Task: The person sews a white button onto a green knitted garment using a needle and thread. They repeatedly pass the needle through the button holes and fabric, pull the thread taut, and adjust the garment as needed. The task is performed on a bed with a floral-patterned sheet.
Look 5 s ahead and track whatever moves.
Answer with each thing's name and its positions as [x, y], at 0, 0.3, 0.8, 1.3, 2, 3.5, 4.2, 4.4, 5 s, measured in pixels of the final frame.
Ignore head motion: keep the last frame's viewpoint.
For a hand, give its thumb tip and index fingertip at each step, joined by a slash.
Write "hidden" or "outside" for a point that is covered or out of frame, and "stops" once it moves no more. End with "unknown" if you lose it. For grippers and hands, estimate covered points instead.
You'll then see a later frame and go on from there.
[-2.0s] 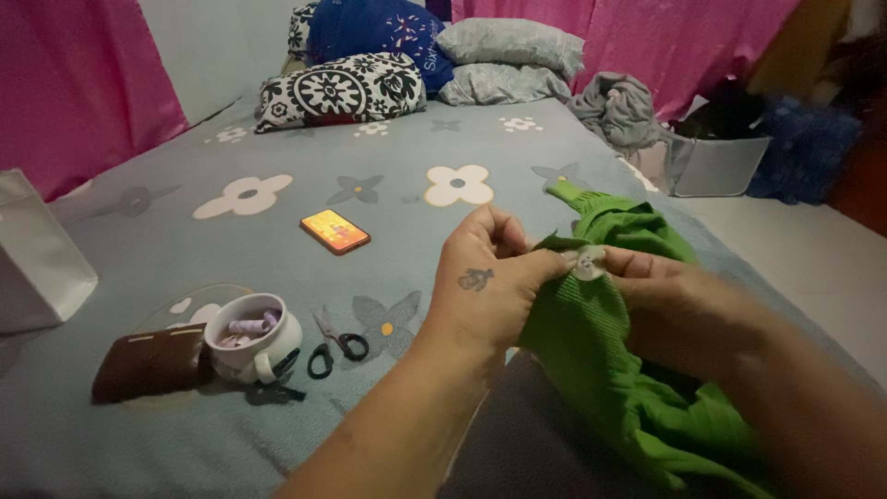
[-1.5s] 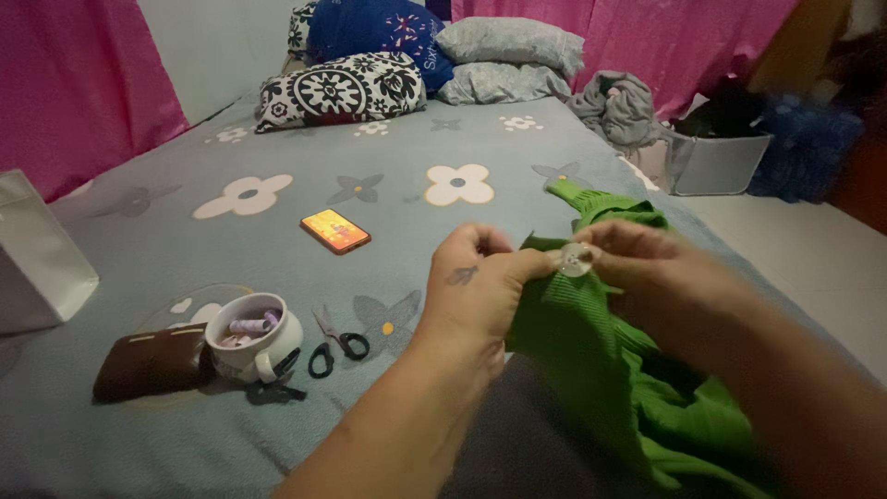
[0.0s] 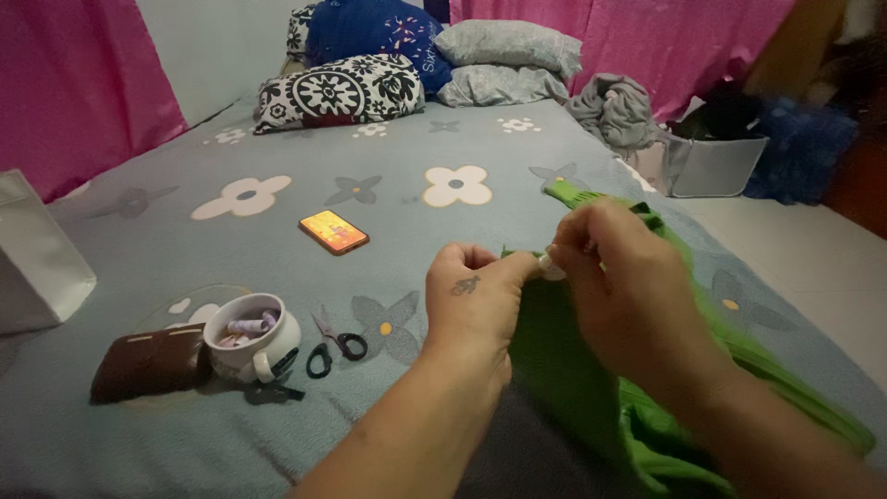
green knitted garment: [589, 367] [588, 374] [588, 373] [690, 337] [607, 355] [648, 337] [609, 360] [610, 362] [615, 368]
white button: [550, 266] [548, 268] hidden hidden [536, 274] [511, 267] [528, 263] [528, 261] [529, 270]
sewing needle with thread: [546, 254] hidden hidden hidden [532, 254] hidden [546, 261] [548, 263] [540, 272]
left hand: [539, 259]/[498, 258] [545, 257]/[511, 249] [533, 266]/[505, 253] [541, 259]/[503, 235] [533, 271]/[523, 262] [494, 260]/[483, 260] [516, 253]/[503, 252] [514, 253]/[503, 254] [519, 263]/[509, 264]
right hand: [560, 252]/[569, 243] [553, 248]/[564, 243] [545, 264]/[556, 253] [556, 263]/[565, 259] [602, 191]/[582, 211] [772, 146]/[771, 149] [555, 264]/[560, 257] [554, 271]/[562, 262] [552, 285]/[555, 272]

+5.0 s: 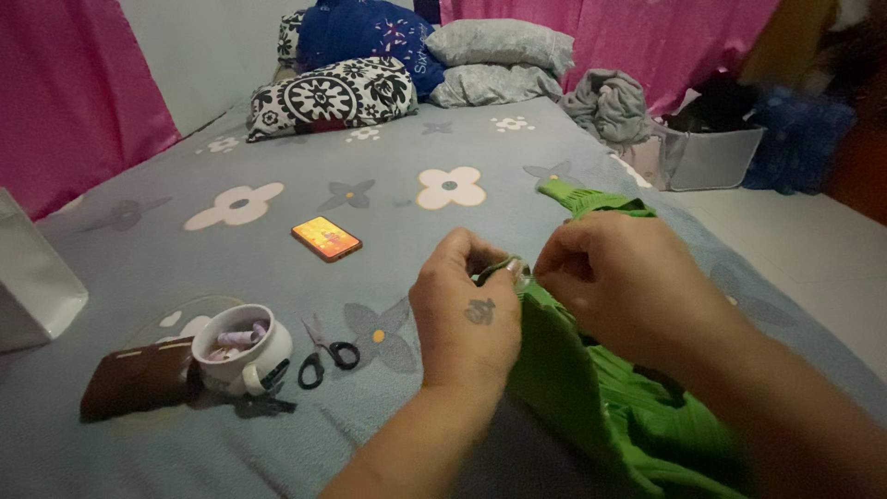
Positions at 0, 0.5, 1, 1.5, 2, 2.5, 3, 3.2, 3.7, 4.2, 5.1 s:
green knitted garment: [610, 371] [606, 376] [597, 380] [612, 375] [607, 367] [620, 354] [623, 371] [624, 372] [618, 375] [618, 378] [636, 353]
white button: [520, 273] [515, 269] [508, 271] [508, 266] [510, 265] hidden hidden hidden hidden hidden [548, 289]
sewing needle with thread: [531, 274] [527, 275] [523, 275] [520, 276] hidden hidden hidden hidden [505, 286] [509, 285] [633, 266]
left hand: [509, 266]/[499, 267] [499, 269]/[504, 261] [500, 266]/[500, 261] [499, 263]/[493, 262] [504, 261]/[487, 253] [527, 266]/[521, 245] [548, 273]/[556, 256] [567, 294]/[558, 277] [551, 291]/[556, 281] [542, 295]/[556, 278] [534, 275]/[535, 273]
right hand: [543, 288]/[547, 274] [534, 281]/[534, 276] [518, 275]/[519, 280] [526, 278]/[532, 292] [518, 279]/[523, 286] [556, 235]/[543, 263] [580, 270]/[561, 288] [570, 272]/[559, 287] [563, 264]/[554, 281] [567, 276]/[558, 283] [660, 232]/[657, 235]

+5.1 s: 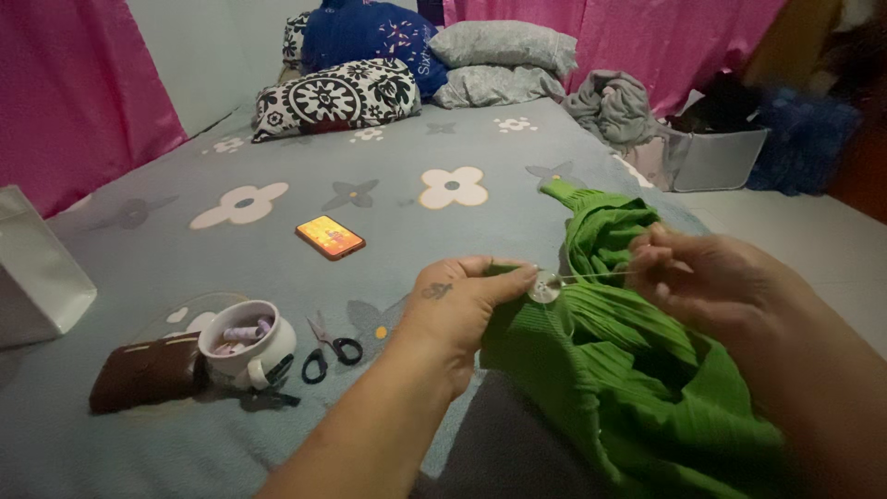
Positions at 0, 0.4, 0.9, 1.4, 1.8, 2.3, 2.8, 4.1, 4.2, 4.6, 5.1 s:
green knitted garment: [631, 349] [644, 349] [645, 347] [645, 344] [645, 343] [637, 346] [636, 349] [674, 326] [674, 325] [610, 370] [614, 376]
white button: [545, 287] [535, 285] [529, 283] [532, 282] [537, 277] [541, 265] [538, 294] [537, 310] [542, 307] [544, 300] [553, 307]
sewing needle with thread: [631, 266] [690, 251] [723, 254] [731, 260] [731, 266] [725, 275] hidden [539, 277] [543, 272] [547, 261] hidden
left hand: [531, 273]/[533, 272] [514, 264]/[520, 274] [506, 262]/[513, 273] [510, 261]/[520, 271] [512, 257]/[520, 263] [512, 246]/[519, 246] [517, 279]/[511, 274] [526, 285]/[512, 272] [525, 282]/[512, 286] [538, 295]/[540, 295] [541, 302]/[541, 301]
right hand: [657, 233]/[654, 236] [711, 223]/[702, 235] [755, 235]/[746, 244] [769, 244]/[760, 253] [760, 247]/[759, 252] [740, 266]/[734, 272] [704, 267]/[699, 272] [543, 277]/[542, 289] [548, 274]/[549, 283] [550, 265]/[553, 276] [566, 294]/[562, 305]

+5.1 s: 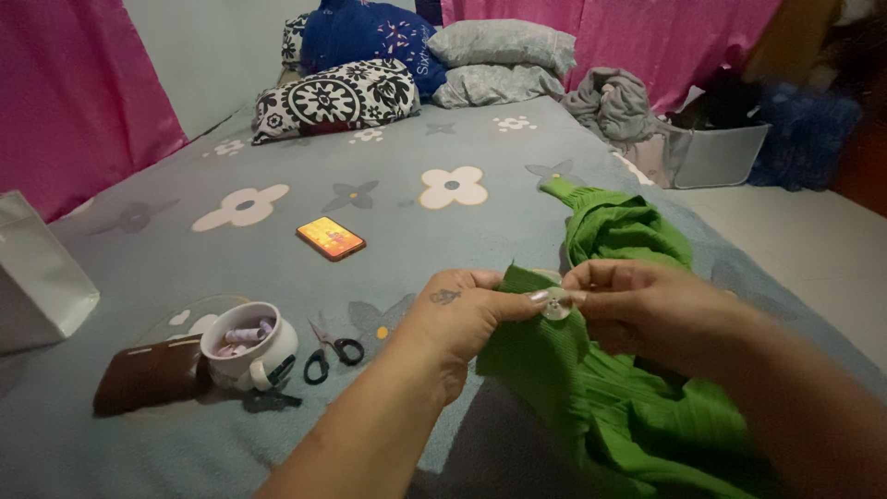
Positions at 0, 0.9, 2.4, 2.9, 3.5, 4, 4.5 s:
white button: [554, 304] [561, 313] [564, 304] [563, 301] [567, 300] [575, 295] [549, 289]
left hand: [542, 299]/[542, 297] [549, 302]/[552, 300] [553, 296]/[551, 295] [552, 295]/[555, 294] [558, 293]/[560, 291] [560, 289]/[565, 287] [530, 288]/[531, 287]
right hand: [567, 290]/[563, 301] [574, 311]/[571, 321] [592, 325]/[572, 309] [599, 323]/[574, 310] [590, 317]/[571, 308] [585, 308]/[576, 297] [579, 267]/[568, 261]

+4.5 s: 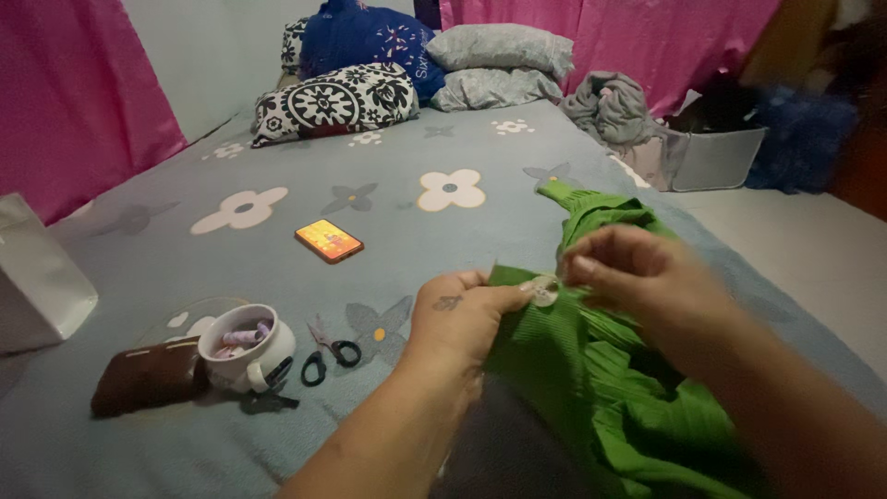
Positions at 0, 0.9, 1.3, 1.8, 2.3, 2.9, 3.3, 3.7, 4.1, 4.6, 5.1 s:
green knitted garment: [617, 360] [680, 338] [675, 341] [680, 342] [679, 340] [676, 338] [676, 338] [675, 342] [680, 343] [611, 368] [637, 346]
white button: [543, 291] hidden hidden hidden hidden hidden hidden hidden hidden [522, 292] [489, 285]
sewing needle with thread: hidden hidden hidden hidden hidden hidden hidden hidden hidden [532, 262] [711, 196]
left hand: [524, 290]/[525, 289] [529, 294]/[504, 287] [525, 292]/[491, 285] [534, 289]/[497, 285] [528, 280]/[528, 282] [529, 293]/[518, 304] [523, 304]/[533, 306] [524, 295]/[529, 308] [532, 286]/[514, 306] [507, 287]/[506, 301] [478, 276]/[485, 286]
right hand: [573, 269]/[562, 264] [540, 297]/[547, 288] [528, 297]/[540, 286] [540, 288]/[549, 283] [541, 287]/[551, 281] [544, 287]/[551, 284] [547, 298]/[553, 288] [538, 301]/[545, 291] [543, 284]/[549, 283] [597, 225]/[586, 239] [737, 179]/[717, 192]

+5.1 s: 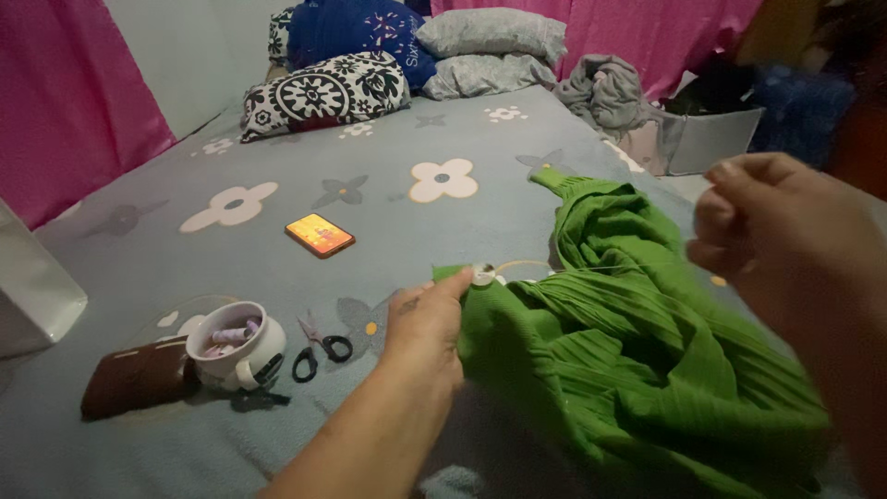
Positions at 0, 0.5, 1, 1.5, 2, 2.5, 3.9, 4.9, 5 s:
green knitted garment: [631, 333] [633, 336] [602, 350] [575, 366] [574, 372] [665, 327] [594, 369] [605, 383] [605, 382]
white button: [481, 274] [470, 265] [498, 266] [499, 268] [500, 274] [487, 276] [484, 282] hidden hidden
sewing needle with thread: [704, 177] [762, 167] [634, 220] [514, 270] [510, 276] hidden [495, 285] hidden hidden
left hand: [469, 266]/[476, 276] [453, 259]/[466, 272] [484, 257]/[494, 266] [482, 256]/[488, 260] [492, 271]/[491, 276] [480, 272]/[480, 263] [468, 277]/[466, 272] [507, 302]/[538, 280] [508, 303]/[532, 280]
right hand: [730, 159]/[711, 174] [776, 160]/[775, 162] [562, 248]/[555, 246] [521, 280]/[522, 272] [520, 284]/[519, 271] [498, 284]/[505, 278] [504, 297]/[499, 294] [546, 278]/[529, 289] [554, 281]/[529, 287]

